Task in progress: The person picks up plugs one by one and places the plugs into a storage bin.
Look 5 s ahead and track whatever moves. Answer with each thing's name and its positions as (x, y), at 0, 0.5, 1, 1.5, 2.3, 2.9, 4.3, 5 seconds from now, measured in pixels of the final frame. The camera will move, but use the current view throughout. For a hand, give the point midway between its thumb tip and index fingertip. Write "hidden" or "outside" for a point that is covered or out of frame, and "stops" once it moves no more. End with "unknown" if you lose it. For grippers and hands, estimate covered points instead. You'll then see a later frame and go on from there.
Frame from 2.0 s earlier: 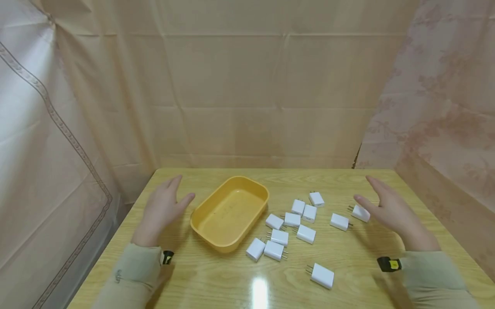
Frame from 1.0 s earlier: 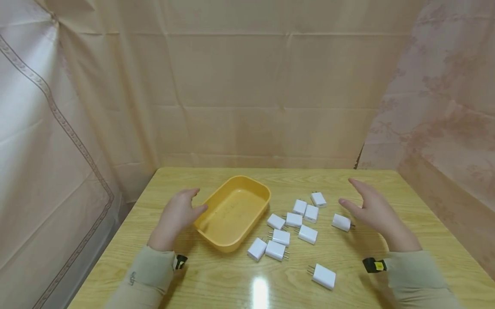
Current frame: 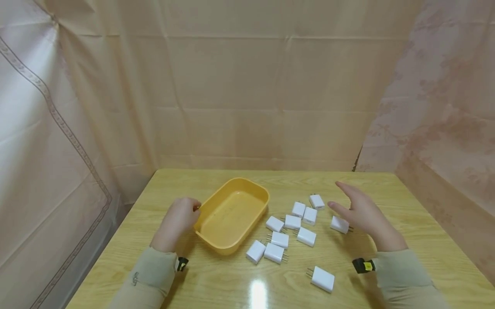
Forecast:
white plug adapter: (340, 225) (340, 225) (340, 225) (340, 225) (338, 223) (338, 223) (330, 209) (301, 193)
right hand: (333, 192) (331, 198) (331, 206) (332, 213) (336, 223) (336, 223) (327, 207) (298, 192)

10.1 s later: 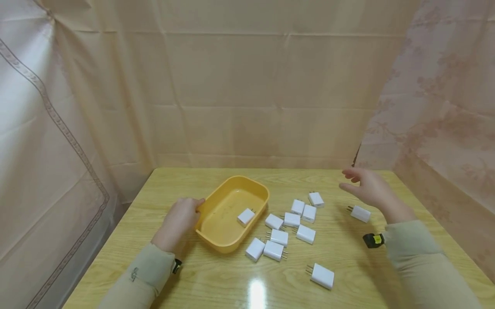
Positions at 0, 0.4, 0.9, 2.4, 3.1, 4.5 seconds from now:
white plug adapter: (361, 214) (361, 214) (361, 214) (361, 214) (358, 211) (350, 205)
right hand: (340, 178) (352, 181) (363, 189) (355, 207) (352, 209) (345, 202)

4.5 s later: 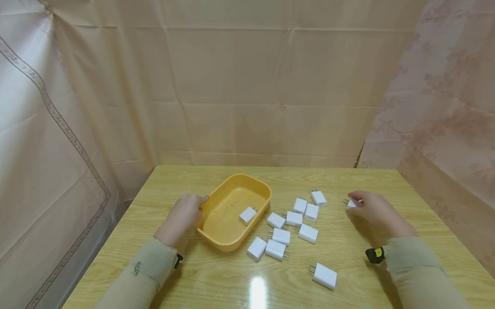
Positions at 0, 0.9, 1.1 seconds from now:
white plug adapter: (353, 204) (325, 193) (316, 192)
right hand: (348, 202) (318, 191) (310, 190)

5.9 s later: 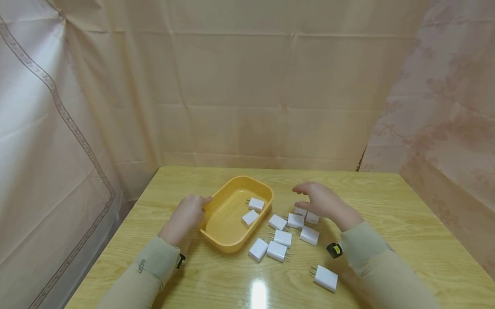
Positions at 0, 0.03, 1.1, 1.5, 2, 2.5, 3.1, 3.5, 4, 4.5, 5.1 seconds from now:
white plug adapter: (326, 278) (326, 278) (326, 278) (326, 278) (326, 278) (326, 278) (326, 278) (324, 270) (323, 265) (321, 265) (320, 262)
right hand: (295, 197) (295, 198) (313, 219) (316, 228) (312, 244) (314, 254) (313, 257) (313, 251) (313, 258) (312, 262) (312, 262)

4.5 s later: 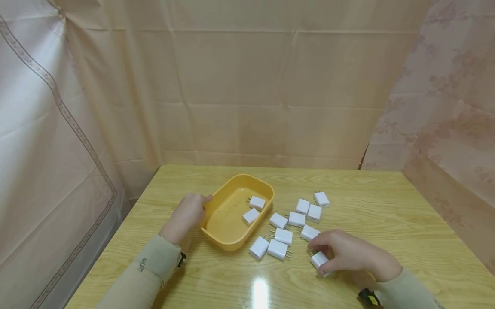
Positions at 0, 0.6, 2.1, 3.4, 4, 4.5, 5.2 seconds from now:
white plug adapter: (322, 264) (321, 261) (321, 252) (324, 237) (313, 228) (297, 214) (276, 199)
right hand: (313, 261) (312, 260) (314, 252) (318, 235) (308, 226) (291, 212) (271, 198)

